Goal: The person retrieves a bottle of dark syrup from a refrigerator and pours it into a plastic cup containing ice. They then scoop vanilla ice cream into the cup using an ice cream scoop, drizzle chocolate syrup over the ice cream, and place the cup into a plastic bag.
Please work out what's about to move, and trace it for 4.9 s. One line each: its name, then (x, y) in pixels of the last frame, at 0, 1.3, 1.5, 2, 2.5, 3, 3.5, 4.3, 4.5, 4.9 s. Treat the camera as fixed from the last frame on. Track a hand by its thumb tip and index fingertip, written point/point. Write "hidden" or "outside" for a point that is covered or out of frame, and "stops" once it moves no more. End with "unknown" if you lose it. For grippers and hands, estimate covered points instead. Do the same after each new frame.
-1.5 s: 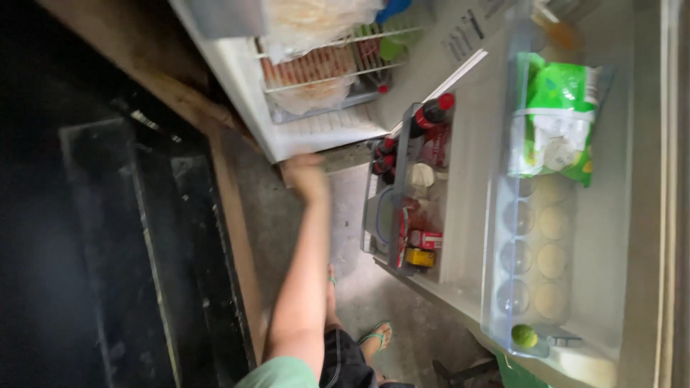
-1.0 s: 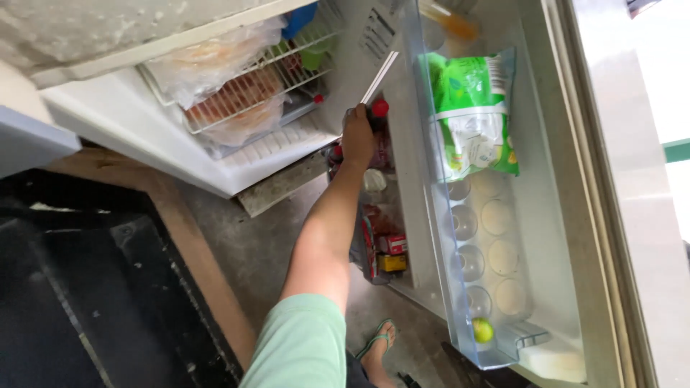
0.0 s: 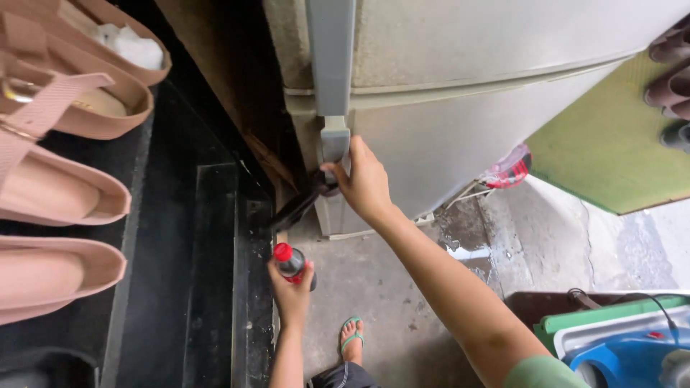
small cola bottle with red label: (293, 266) outside outside outside outside outside outside outside outside outside
red bottle cap: (282, 252) outside outside outside outside outside outside outside outside outside
left hand: (310, 263)/(284, 250) outside outside outside outside outside outside outside outside outside
right hand: (324, 165)/(348, 158) outside outside outside outside outside outside outside outside outside

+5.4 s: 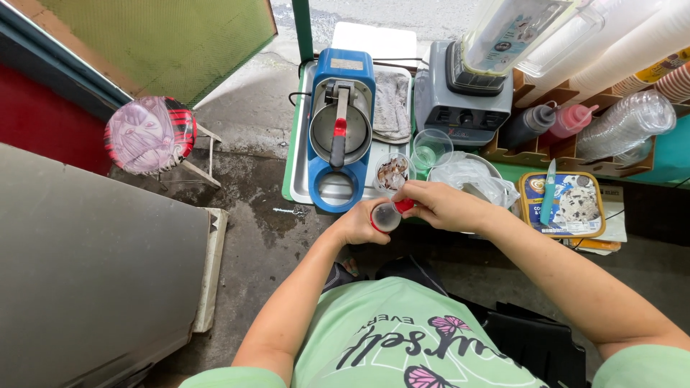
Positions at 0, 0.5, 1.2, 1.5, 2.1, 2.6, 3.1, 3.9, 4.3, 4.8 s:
small cola bottle with red label: (386, 216) (385, 212) (388, 213) (392, 209) (398, 210) (422, 210) (431, 211) stops
red bottle cap: (404, 205) (404, 203) (406, 204) (410, 195) (415, 188) (421, 174) (420, 172) stops
left hand: (388, 238)/(395, 212) (387, 232)/(394, 205) (392, 233)/(396, 205) (403, 228)/(398, 201) (418, 233)/(407, 211) (445, 210)/(430, 198) (444, 205)/(432, 199) (446, 202)/(434, 197) stops
right hand: (401, 217)/(402, 205) (402, 214)/(405, 204) (406, 212)/(412, 206) (406, 201)/(412, 192) (420, 177)/(407, 182) (425, 163)/(416, 170) (419, 162)/(417, 171) (418, 161)/(418, 171) stops

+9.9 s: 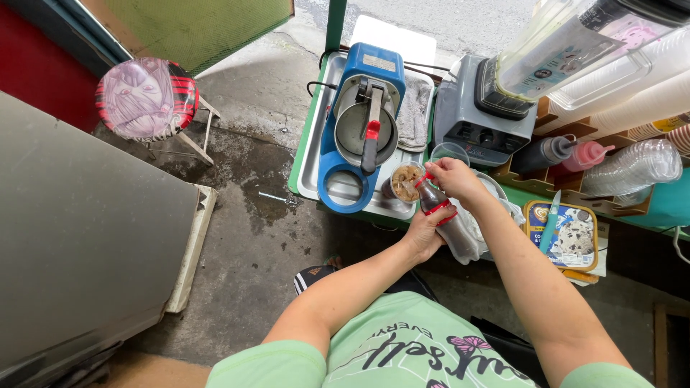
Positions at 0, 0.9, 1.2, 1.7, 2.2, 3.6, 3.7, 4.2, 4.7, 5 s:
small cola bottle with red label: (444, 216) (438, 219) (441, 231) (472, 244) (444, 115) (407, 146) (412, 144) stops
red bottle cap: (430, 175) (457, 201) (474, 221) (516, 245) (476, 97) (420, 128) stops
clear plastic cup with ice and syrup: (408, 182) (408, 182) (408, 182) (408, 182) (408, 182) (414, 183) (416, 182) (423, 184) stops
knife with teal handle: (550, 223) (550, 223) (550, 223) (550, 223) (550, 223) (550, 223) (550, 223) (558, 212) (497, 195) (503, 200)
left hand: (458, 206)/(446, 199) (454, 247)/(443, 213) (452, 259)/(455, 221) (483, 262)/(503, 226) (476, 134)/(471, 92) (427, 207)/(402, 155) (429, 208)/(404, 154) (467, 207)/(461, 160) (505, 232)/(501, 200) (547, 252)/(552, 231)
right hand: (428, 165)/(429, 175) (464, 204)/(456, 191) (474, 231)/(473, 212) (520, 246)/(525, 229) (490, 104)/(498, 81) (437, 139)/(454, 106) (467, 136)/(484, 109) (547, 232)/(560, 229) (508, 214)/(516, 201) (587, 217)/(606, 212)

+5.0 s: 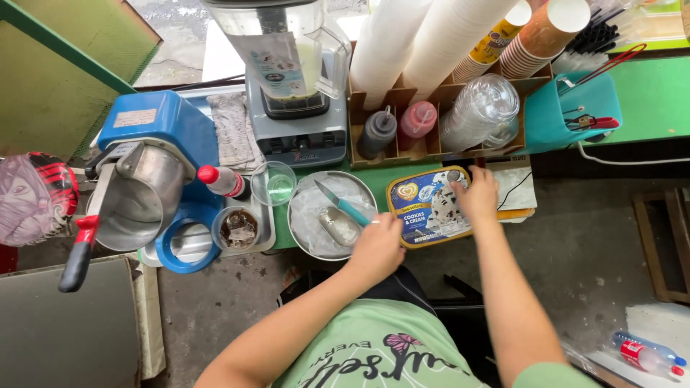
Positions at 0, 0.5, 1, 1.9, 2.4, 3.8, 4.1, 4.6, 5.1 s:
ice cream tub lid with blue label: (431, 206) (436, 205) (434, 210) (438, 155) (434, 157) (426, 161) stops
metal ice cream scoop: hidden hidden hidden hidden (599, 117) (678, 98) outside (484, 253) (459, 262)
left hand: (398, 247)/(396, 223) (423, 233)/(418, 219) (422, 238)/(415, 231) (405, 167)/(406, 167) (403, 158)/(408, 140) (511, 174)/(515, 162) (642, 98)/(628, 59) (535, 249)/(533, 239) (454, 316)/(452, 307)
right hand: (451, 183)/(469, 170) (470, 171)/(473, 165) (460, 180)/(466, 174) (482, 219)/(476, 218) (619, 98)/(617, 93) outside outside (516, 291)/(511, 269) (477, 299)/(450, 291)

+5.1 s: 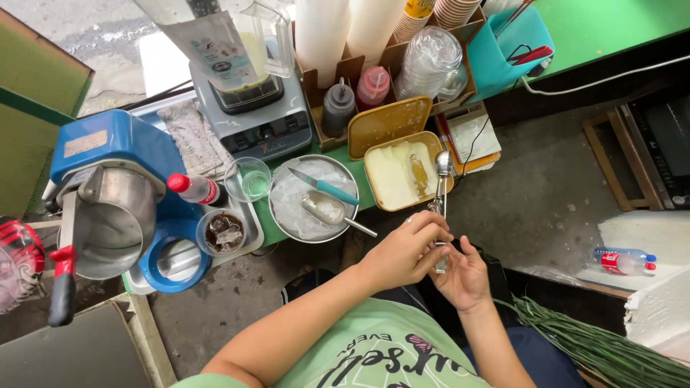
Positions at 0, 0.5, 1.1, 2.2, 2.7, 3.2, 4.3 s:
metal ice cream scoop: (442, 203) (433, 201) (433, 180) (431, 165) (430, 161) (425, 160) (416, 165)
left hand: (449, 248)/(445, 241) (414, 241)/(408, 235) (382, 187)/(367, 167) (378, 184)/(364, 163) (378, 184)/(364, 162) (377, 184)/(363, 161) (369, 177)/(359, 153)
right hand: (466, 236)/(440, 235) (435, 213)/(413, 207) (431, 188)/(428, 187) (429, 171)/(432, 167) (427, 164)/(428, 166) (421, 164)/(422, 163) (409, 172)/(413, 178)

